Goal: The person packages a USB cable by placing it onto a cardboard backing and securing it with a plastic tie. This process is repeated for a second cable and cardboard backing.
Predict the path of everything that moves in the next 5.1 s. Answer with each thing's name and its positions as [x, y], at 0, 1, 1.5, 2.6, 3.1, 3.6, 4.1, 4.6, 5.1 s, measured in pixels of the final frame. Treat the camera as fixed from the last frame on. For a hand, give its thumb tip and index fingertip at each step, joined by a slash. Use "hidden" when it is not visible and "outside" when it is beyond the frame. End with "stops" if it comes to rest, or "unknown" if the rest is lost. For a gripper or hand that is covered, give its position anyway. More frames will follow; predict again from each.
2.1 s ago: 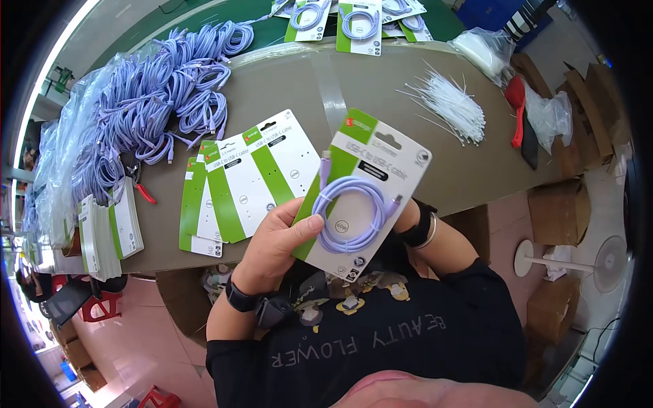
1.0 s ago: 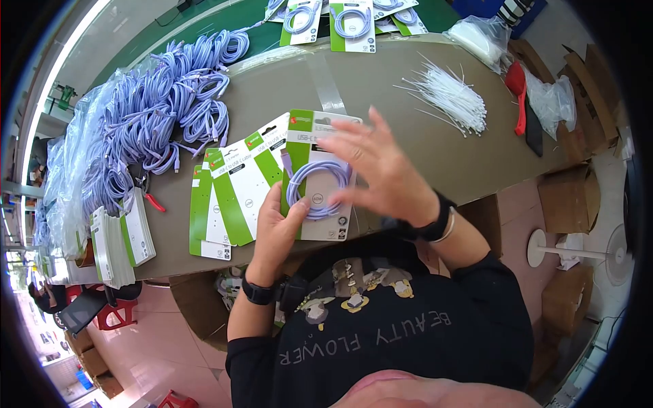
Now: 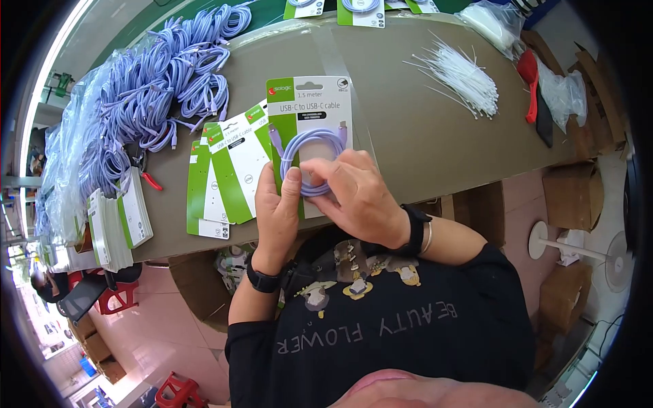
green and white cardboard backing card: [310, 146] [323, 160] [315, 167] [315, 170] [322, 163] [306, 121] [309, 130] [328, 141] [328, 142]
coiled purple USB cable: [311, 160] [315, 170] [317, 174] [308, 175] [314, 178] [314, 147] [317, 162] [329, 164] [327, 163]
left hand: [292, 170]/[293, 157] [317, 198]/[298, 157] [320, 200]/[304, 156] [296, 180]/[287, 158] [299, 184]/[295, 168] [300, 166]/[296, 149] [311, 178]/[299, 159] [319, 174]/[313, 152] [311, 179]/[308, 152]
right hand: [317, 197]/[308, 171] [346, 165]/[330, 162] [347, 178]/[339, 175] [324, 160]/[332, 149] [328, 149]/[325, 142] [329, 185]/[323, 160] [343, 196]/[344, 152] [409, 123]/[417, 79] [464, 100]/[467, 99]

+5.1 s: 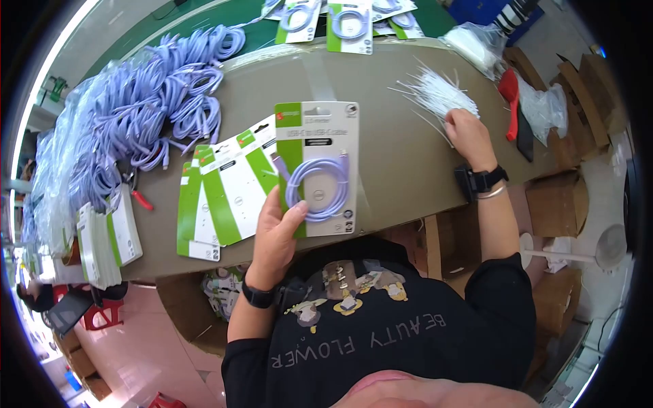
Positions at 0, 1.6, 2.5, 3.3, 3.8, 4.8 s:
green and white cardboard backing card: [317, 168] [234, 170] [269, 160] [301, 151] [264, 153] [345, 231]
coiled purple USB cable: [316, 189] hidden [263, 179] [296, 176] [283, 178] hidden
white plastic zip tie: [441, 126] [278, 212] [282, 214] [296, 199] [300, 191] [247, 255]
left hand: [301, 204]/[297, 177] [220, 202]/[260, 186] [247, 186]/[261, 167] [287, 201]/[278, 187] [278, 210]/[259, 186] [285, 224]/[275, 194]
right hand: [446, 123]/[449, 122] [313, 207]/[314, 201] [313, 202]/[311, 193] [302, 197]/[304, 194] [309, 190]/[309, 200] [335, 213]/[305, 189]

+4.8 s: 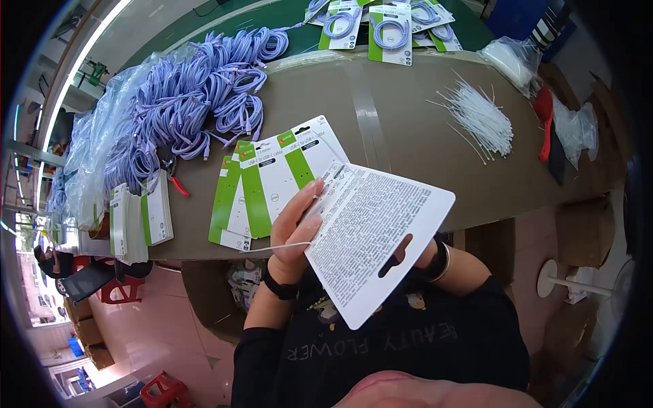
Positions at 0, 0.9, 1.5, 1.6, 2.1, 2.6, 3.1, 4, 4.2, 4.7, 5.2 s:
green and white cardboard backing card: [372, 235] [323, 143] [334, 151] [334, 155] [326, 154] [346, 174] [350, 196] [343, 217] [342, 215] [312, 161] [298, 159]
coiled purple USB cable: hidden [323, 180] [330, 191] [329, 193] [332, 189] [342, 203] [344, 213] [336, 207] [335, 208] [320, 180] [293, 178]
white plastic zip tie: [278, 247] [331, 211] [342, 220] [339, 223] [337, 225] [335, 228] [333, 230] hidden hidden [319, 204] [309, 200]
left hand: [317, 222]/[311, 193] [310, 202]/[303, 171] [317, 215]/[313, 182] [320, 215]/[313, 183] [323, 200]/[316, 178] [334, 203]/[323, 192] [328, 207]/[324, 194] [316, 202]/[317, 191] [319, 201]/[318, 190] [309, 188]/[300, 181] [284, 175]/[308, 162]
right hand: [365, 217]/[340, 192] [355, 195]/[342, 179] [356, 211]/[353, 191] [354, 213]/[349, 194] [356, 192]/[353, 167] [358, 188]/[366, 161] [368, 189]/[365, 169] [345, 187]/[346, 187] [345, 186]/[345, 184] [392, 158]/[389, 141] [369, 200]/[359, 177]

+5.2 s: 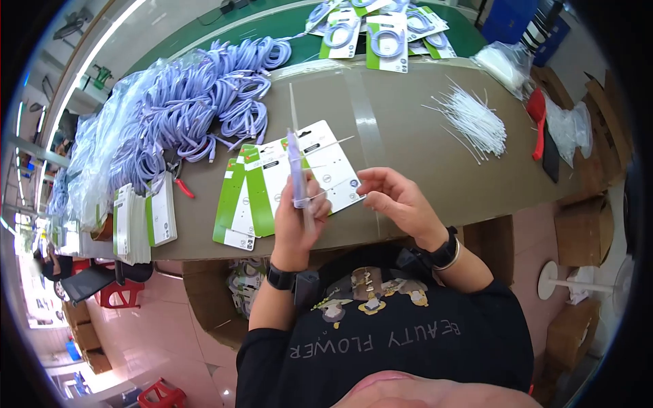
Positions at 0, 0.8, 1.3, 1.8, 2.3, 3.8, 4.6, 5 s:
green and white cardboard backing card: [300, 163] [329, 165] outside outside stops
coiled purple USB cable: [297, 175] [328, 190] outside outside stops
green and white cardboard backing card: [326, 163] [326, 163] [326, 163] [326, 163] [326, 163] [326, 163] [326, 163] [343, 163]
coiled purple USB cable: hidden hidden [239, 84] [238, 86] [242, 99] [340, 181] [339, 150] [340, 150]
white plastic zip tie: [311, 198] [335, 201] hidden hidden hidden hidden hidden hidden
left hand: [288, 174]/[310, 162] [311, 187]/[316, 179] [308, 208]/[293, 180] [320, 211]/[306, 182] [318, 212]/[306, 184] [314, 172]/[332, 170] [321, 160]/[326, 143] [334, 157]/[333, 142]
right hand: [368, 196]/[359, 175] [373, 209]/[361, 190] [387, 15]/[385, 18] [266, 91]/[260, 89] [291, 87]/[285, 94] [357, 155]/[334, 160] [367, 129]/[363, 132] [338, 144]/[338, 138]

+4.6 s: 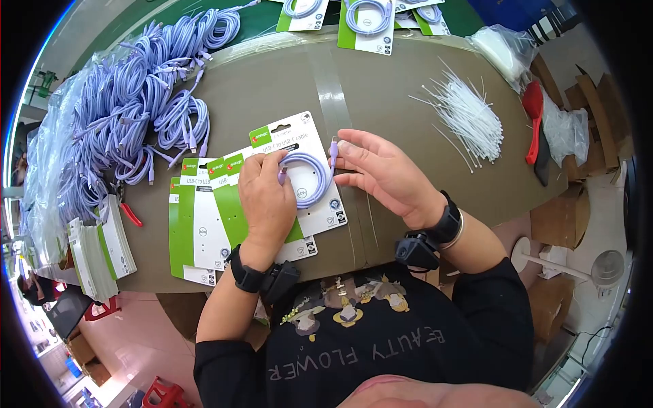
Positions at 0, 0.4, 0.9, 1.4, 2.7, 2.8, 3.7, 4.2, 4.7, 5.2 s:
green and white cardboard backing card: [300, 175] [308, 185] [342, 151] [266, 172] [287, 197] [287, 196] [334, 264] [343, 271] [337, 252] [340, 249]
coiled purple USB cable: [304, 178] [306, 193] [348, 195] [225, 209] [237, 265] [238, 265] [345, 315] [338, 290] [315, 274] [314, 267]
white plastic zip tie: hidden hidden hidden [461, 153] hidden hidden [323, 237] [341, 271] [323, 269] [327, 261]
left hand: [280, 175]/[285, 155] [296, 176]/[295, 156] [321, 205]/[325, 172] [238, 221]/[236, 187] [272, 249]/[270, 222] [273, 249]/[271, 223] [316, 263]/[318, 240] [321, 283]/[330, 275] [319, 284]/[327, 275] [304, 277]/[310, 266]
right hand: [342, 143]/[334, 138] [302, 165]/[301, 149] [335, 171]/[334, 139] [470, 167]/[475, 166] unknown

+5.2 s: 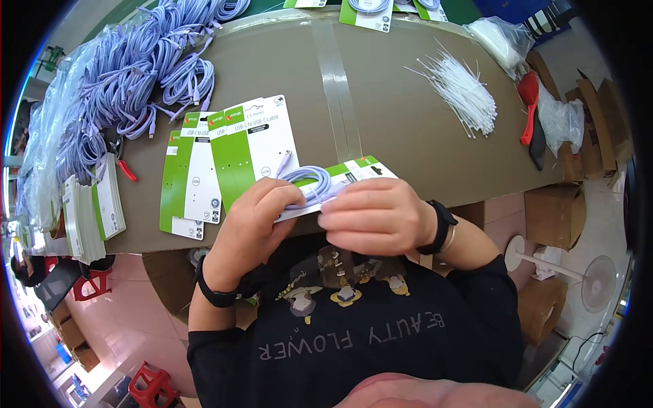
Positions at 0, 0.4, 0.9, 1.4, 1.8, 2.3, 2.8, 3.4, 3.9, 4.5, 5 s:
green and white cardboard backing card: [332, 186] [328, 187] [315, 192] [313, 190] [314, 189] [314, 189] [310, 193] [310, 187] [298, 178] [309, 190] [314, 184]
coiled purple USB cable: [304, 187] [305, 186] hidden hidden hidden hidden hidden [260, 190] [280, 189] [304, 189] [308, 190]
white plastic zip tie: [318, 196] [336, 224] [342, 173] [332, 182] [333, 182] [330, 181] [318, 182] [336, 174] [314, 191] [332, 235] [334, 233]
left hand: [293, 219]/[300, 202] [291, 217]/[295, 198] [307, 160]/[304, 137] [320, 188]/[319, 182] [319, 188]/[320, 182] [317, 189]/[319, 181] [306, 192]/[305, 180] [314, 198]/[328, 174] [239, 176]/[235, 158] [282, 198]/[270, 180] [289, 191]/[295, 166]
right hand: [341, 224]/[336, 222] [349, 241]/[345, 237] [346, 182]/[346, 169] [342, 182]/[342, 175] [345, 188]/[346, 177] [340, 185]/[343, 175] [326, 189]/[328, 179] [343, 173]/[343, 166] [334, 187]/[330, 164] [328, 190]/[325, 167] [319, 175]/[313, 154]

